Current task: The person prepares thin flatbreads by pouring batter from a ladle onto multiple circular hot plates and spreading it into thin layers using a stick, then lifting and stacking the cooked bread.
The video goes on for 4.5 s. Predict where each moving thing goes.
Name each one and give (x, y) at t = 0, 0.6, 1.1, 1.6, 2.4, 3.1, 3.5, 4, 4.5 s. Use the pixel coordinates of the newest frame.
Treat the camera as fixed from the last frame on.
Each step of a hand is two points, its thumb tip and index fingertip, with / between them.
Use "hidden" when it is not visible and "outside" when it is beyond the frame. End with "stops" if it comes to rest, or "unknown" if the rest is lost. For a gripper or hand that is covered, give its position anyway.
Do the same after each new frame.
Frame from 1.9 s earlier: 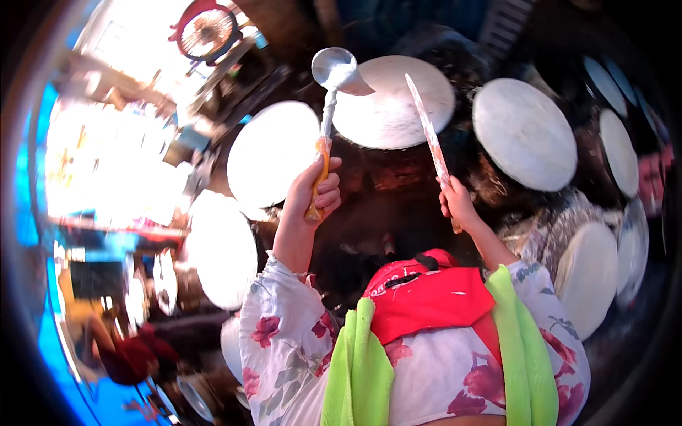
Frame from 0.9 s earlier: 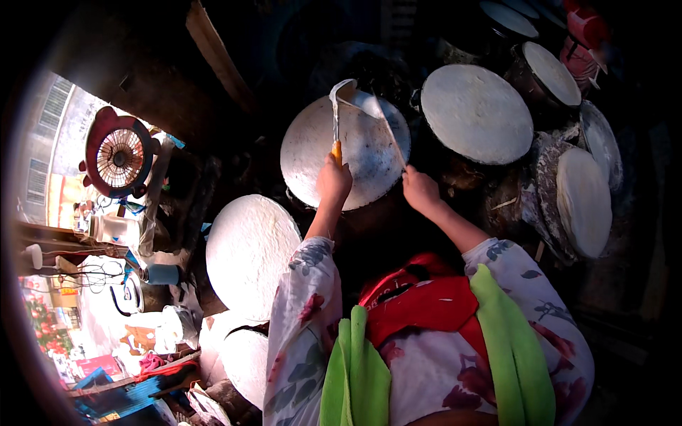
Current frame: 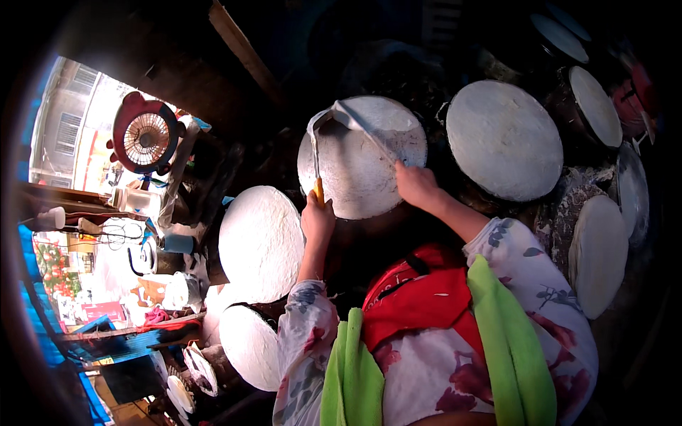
metal ladle with orange handle: (317, 165) (311, 190) (306, 219) (305, 234) (299, 233) (310, 253) (325, 255) (355, 257) (301, 271)
long flat spreading stick: (370, 134) (354, 140) (367, 113) (348, 137) (335, 148) (362, 183) (371, 174) (417, 195) (388, 210)
left hand: (330, 202)/(313, 193) (325, 227)/(308, 218) (326, 259)/(310, 251) (332, 274)/(320, 268) (334, 270)/(327, 264) (344, 284)/(339, 280) (352, 291)/(346, 286) (370, 306)/(354, 291) (332, 311)/(328, 300)
right hand: (404, 179)/(402, 166) (395, 178)/(390, 162) (405, 149)/(404, 142) (398, 151)/(395, 147) (387, 146)/(387, 145) (426, 168)/(427, 166) (430, 172)/(432, 168) (462, 240)/(460, 237) (414, 250)/(414, 257)

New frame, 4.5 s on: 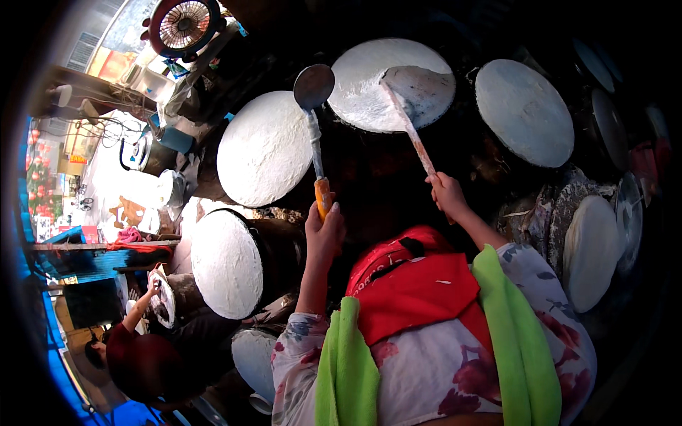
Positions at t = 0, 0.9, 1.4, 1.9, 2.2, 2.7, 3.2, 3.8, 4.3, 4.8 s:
metal ladle with orange handle: (317, 154) (339, 154) (355, 140) (348, 152) (343, 150) (346, 146) (353, 137) (345, 125) (344, 114) (324, 127)
long flat spreading stick: (411, 132) (415, 144) (457, 108) (450, 82) (414, 72) (454, 86) (430, 86) (457, 88) (421, 83) (351, 108)
left hand: (337, 206)/(335, 196) (351, 197)/(354, 194) (362, 186)/(365, 185) (361, 203)/(362, 199) (356, 197)/(359, 195) (355, 191)/(359, 190) (357, 177)/(362, 179) (355, 163)/(353, 170) (356, 145)/(352, 153) (332, 153)/(344, 155)
right hand: (427, 178)/(425, 186) (449, 185)/(455, 191) (474, 150)/(475, 155) (471, 120)/(474, 125) (444, 108)/(446, 112) (461, 127)/(464, 133) (452, 128)/(452, 130) (468, 136)/(471, 139) (434, 127)/(435, 130) (379, 147)/(386, 151)

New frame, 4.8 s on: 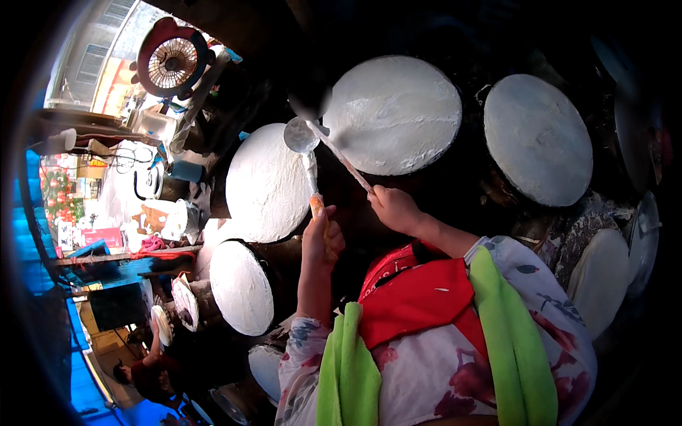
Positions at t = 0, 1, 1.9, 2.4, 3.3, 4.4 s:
metal ladle with orange handle: (311, 181) (268, 286) (280, 379) (298, 420) (267, 391) (276, 415)
long flat spreading stick: (339, 155) (406, 110) (361, 222) (291, 324) (296, 318) (285, 328)
left hand: (320, 209)/(334, 208) (280, 316)/(289, 305) (298, 388)/(305, 381) (316, 425)/(316, 418) (283, 401)/(284, 392) (291, 423)/(292, 416)
right hand: (369, 196)/(377, 198) (428, 156)/(436, 158) (408, 256)/(416, 247) (326, 318)/(330, 305) (328, 310)/(329, 299) (319, 333)/(325, 322)

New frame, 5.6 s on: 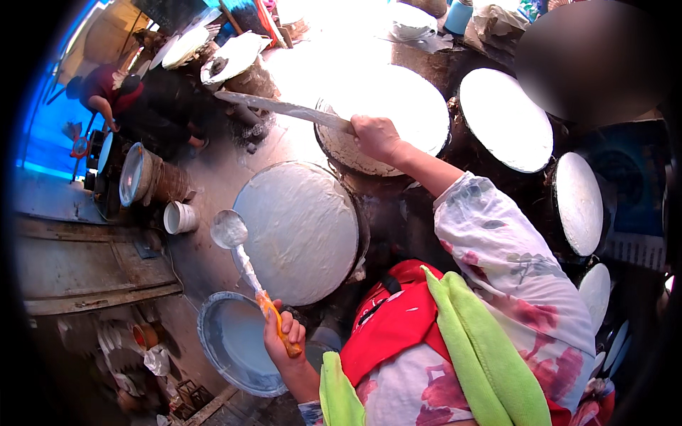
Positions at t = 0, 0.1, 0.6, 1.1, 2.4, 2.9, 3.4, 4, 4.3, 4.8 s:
metal ladle with orange handle: (252, 277) (255, 269) (289, 243) (421, 256) (522, 285) (492, 275) (289, 362) (294, 354) (296, 384) (233, 405)
long flat spreading stick: (290, 110) (291, 95) (524, 42) (637, 271) outside (554, 283) (393, 315) (366, 333) (349, 333) (332, 321)
thin round white flatbread: (384, 115) (385, 108) (472, 64) (569, 317) (513, 385) (538, 394) hidden hidden hidden hidden
left hand: (266, 313)/(277, 303) (269, 306)/(280, 296) (295, 287)/(309, 278) (398, 287)/(406, 289) (504, 292)/(501, 298) (469, 308)/(470, 306) (306, 383)/(313, 381) (303, 371)/(308, 375) (297, 400)/(305, 404) (250, 418)/(257, 419)
right hand: (358, 134)/(359, 129) (362, 120)/(363, 117) (511, 62)/(509, 64) (607, 305)/(606, 297) (484, 423)/(481, 424) (530, 343)/(528, 346) (439, 334)/(443, 331) (408, 351)/(414, 347) (392, 349)/(397, 343) (380, 340)/(385, 334)

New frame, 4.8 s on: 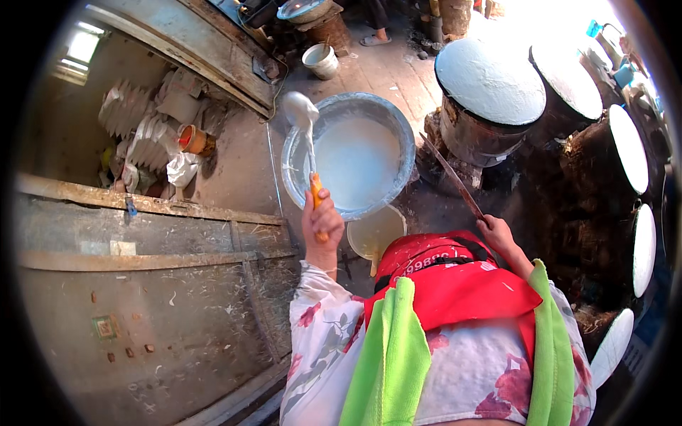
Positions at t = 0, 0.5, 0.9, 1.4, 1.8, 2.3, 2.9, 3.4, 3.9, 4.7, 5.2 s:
metal ladle with orange handle: (312, 162) (390, 119) (563, 83) (593, 101) (580, 85) (570, 71) (554, 57) (542, 55) (535, 58) (534, 62) (532, 64)
long flat spreading stick: (453, 177) (513, 161) (594, 140) (599, 125) (593, 114) (588, 104) (586, 93) (572, 80) (567, 76) (564, 76) (577, 75)
left hand: (308, 195)/(321, 197) (383, 143)/(395, 153) (554, 92)/(559, 103) (590, 121)/(586, 118) (574, 104)/(570, 92) (565, 90)/(560, 78) (551, 79)/(545, 68) (542, 78)/(535, 67) (537, 81)/(528, 75) (538, 83)/(533, 84) (538, 84)/(532, 86)
right hand: (480, 223)/(483, 225) (521, 218)/(519, 223) (584, 174)/(581, 175) (593, 149)/(591, 148) (588, 135)/(589, 134) (583, 124)/(583, 124) (587, 119)/(587, 119) (577, 111)/(578, 108) (578, 106)/(577, 103) (579, 103)/(577, 100) (580, 97)/(579, 99)

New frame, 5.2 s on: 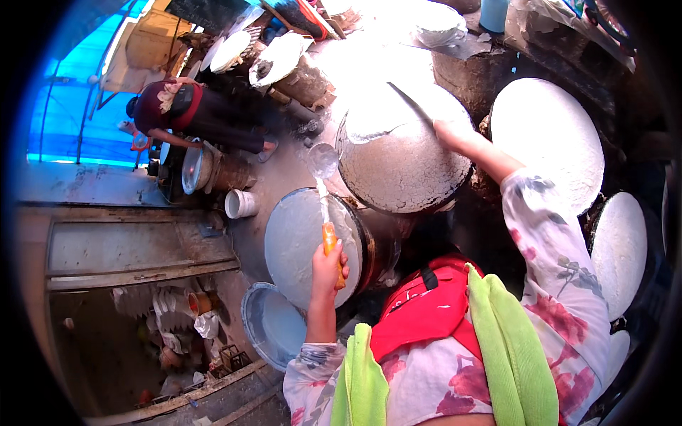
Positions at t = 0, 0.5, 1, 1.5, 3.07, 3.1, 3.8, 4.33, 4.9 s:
metal ladle with orange handle: (325, 211) (326, 216) (322, 225) (316, 233) (293, 272) (293, 273) (307, 276) (328, 263) (342, 255)
long flat spreading stick: (413, 106) (390, 118) (377, 128) (367, 133) (370, 210) (375, 212) (388, 231) (449, 206) (422, 224)
left hand: (339, 243)/(339, 241) (339, 246)/(341, 246) (341, 257)/(341, 257) (338, 263)/(338, 262) (315, 310)/(315, 298) (314, 311)/(314, 300) (317, 310)/(323, 299) (337, 301)/(341, 290) (352, 293)/(355, 282)
right hand: (433, 138)/(435, 139) (425, 144)/(422, 143) (420, 140)/(423, 141) (416, 136)/(420, 137) (396, 255)/(397, 258) (402, 258)/(400, 262) (415, 270)/(419, 270) (465, 258)/(465, 259) (470, 260)/(471, 260)

